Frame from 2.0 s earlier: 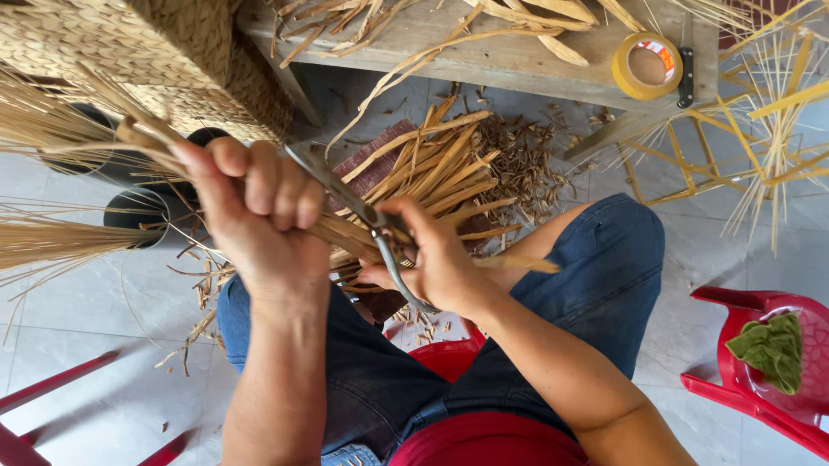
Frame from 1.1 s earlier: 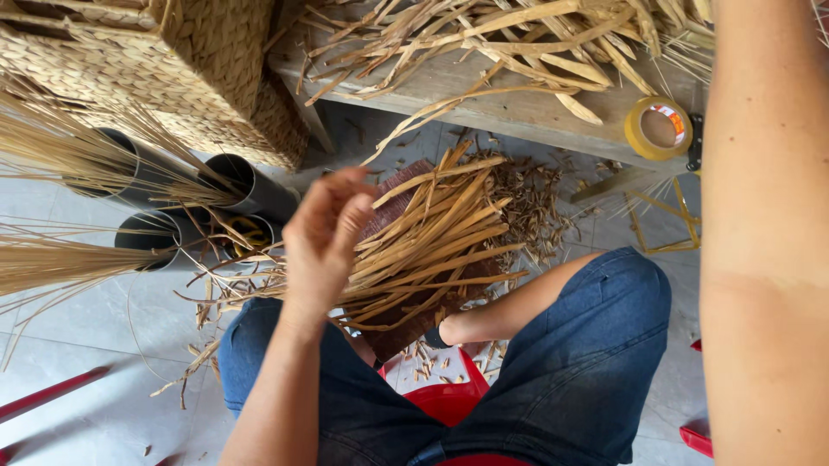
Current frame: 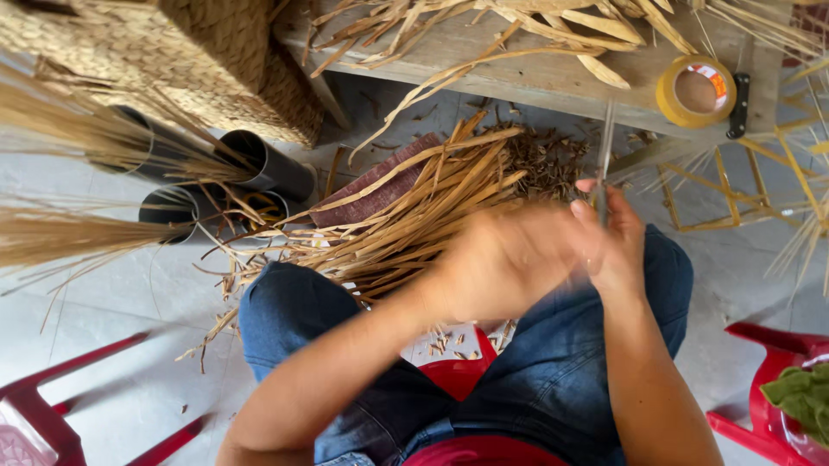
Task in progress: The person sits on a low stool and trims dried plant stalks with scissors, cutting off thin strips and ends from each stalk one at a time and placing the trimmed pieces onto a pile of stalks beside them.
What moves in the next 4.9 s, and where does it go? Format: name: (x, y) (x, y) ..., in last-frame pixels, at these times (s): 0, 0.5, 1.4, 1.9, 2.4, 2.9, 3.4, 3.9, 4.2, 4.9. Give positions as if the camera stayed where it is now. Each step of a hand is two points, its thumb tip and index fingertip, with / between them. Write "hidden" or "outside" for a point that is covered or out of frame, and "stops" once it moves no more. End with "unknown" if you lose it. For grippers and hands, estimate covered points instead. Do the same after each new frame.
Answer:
metal scissors: (601, 188) (560, 192) (596, 242) (543, 270) (539, 271) (547, 269) (557, 277) (573, 272) (554, 268) (540, 274)
long thick dried stalk: hidden (404, 167) (519, 247) (514, 242) (529, 244) (534, 252) (533, 257) (531, 254) (523, 246) (531, 248)
left hand: (567, 256)/(599, 241) (421, 158)/(410, 153) (525, 271)/(528, 237) (522, 252)/(520, 237) (537, 260)/(532, 245) (540, 266)/(534, 256) (529, 261)/(536, 267) (525, 259)/(532, 262) (519, 249)/(530, 234) (532, 257)/(529, 258)
right hand: (575, 207)/(582, 186) (540, 200)/(546, 180) (528, 247)/(561, 220) (504, 310)/(541, 251) (501, 313)/(543, 252) (518, 298)/(528, 273) (531, 315)/(537, 267) (549, 293)/(544, 277) (512, 300)/(543, 256) (502, 302)/(534, 262)

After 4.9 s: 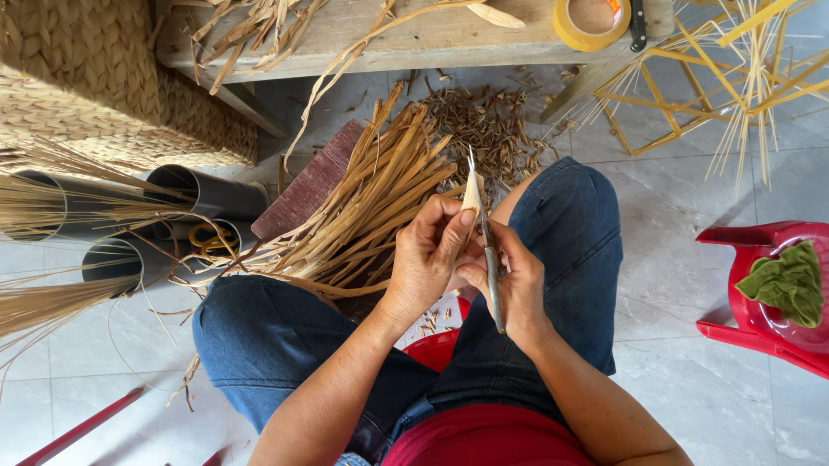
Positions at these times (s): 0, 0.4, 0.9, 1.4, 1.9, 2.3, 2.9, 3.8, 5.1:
metal scissors: (486, 233) (530, 197) (503, 195) (518, 192) (564, 182) (507, 216) (482, 235) (500, 228) (482, 218)
long thick dried stalk: (466, 210) (411, 164) (363, 154) (391, 189) (420, 228) (429, 209) (441, 212) (412, 194) (355, 153)
thin dried stalk: hidden hidden hidden (441, 162) (479, 222) (466, 193) (472, 197) (445, 182) hidden
left hand: (469, 218)/(469, 220) (414, 180)/(410, 186) (399, 173)/(378, 166) (406, 201)/(395, 193) (441, 247)/(439, 209) (459, 221)/(466, 203) (472, 220)/(472, 209) (441, 203)/(443, 203) (362, 161)/(347, 152)
right hand: (455, 269)/(478, 222) (508, 229)/(504, 206) (488, 222)/(489, 195) (493, 216)/(503, 181) (507, 218)/(544, 166) (477, 251)/(502, 193) (460, 273)/(482, 222) (482, 264)/(487, 218) (473, 236)/(465, 216)

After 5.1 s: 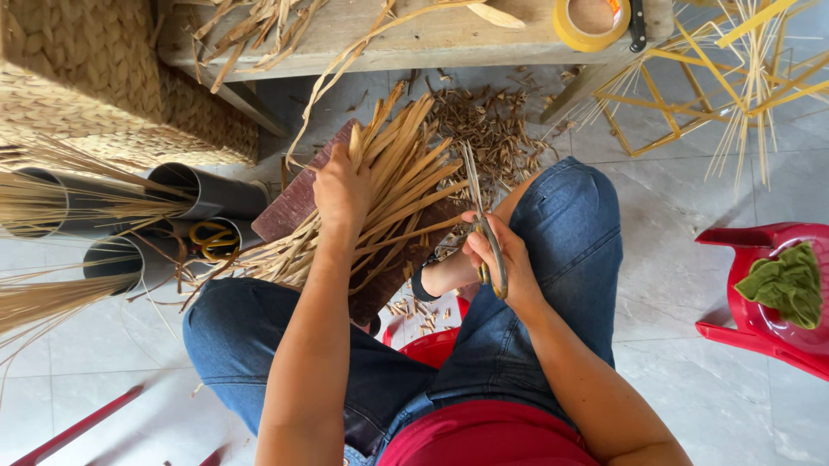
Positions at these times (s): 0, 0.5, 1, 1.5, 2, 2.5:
metal scissors: (482, 217) (481, 216) (483, 215) (552, 235) (679, 222) (745, 237)
long thick dried stalk: (355, 153) (354, 155) (402, 293) (461, 290) (499, 282) (528, 274)
left hand: (362, 160)/(347, 152) (370, 163)/(357, 170) (509, 277)/(492, 239) (373, 257)/(390, 254) (297, 283)/(309, 270) (244, 295)/(248, 278)
right hand: (472, 235)/(465, 216) (470, 234)/(466, 211) (452, 267)/(451, 242) (530, 274)/(527, 231) (646, 249)/(653, 224) (711, 243)/(724, 228)

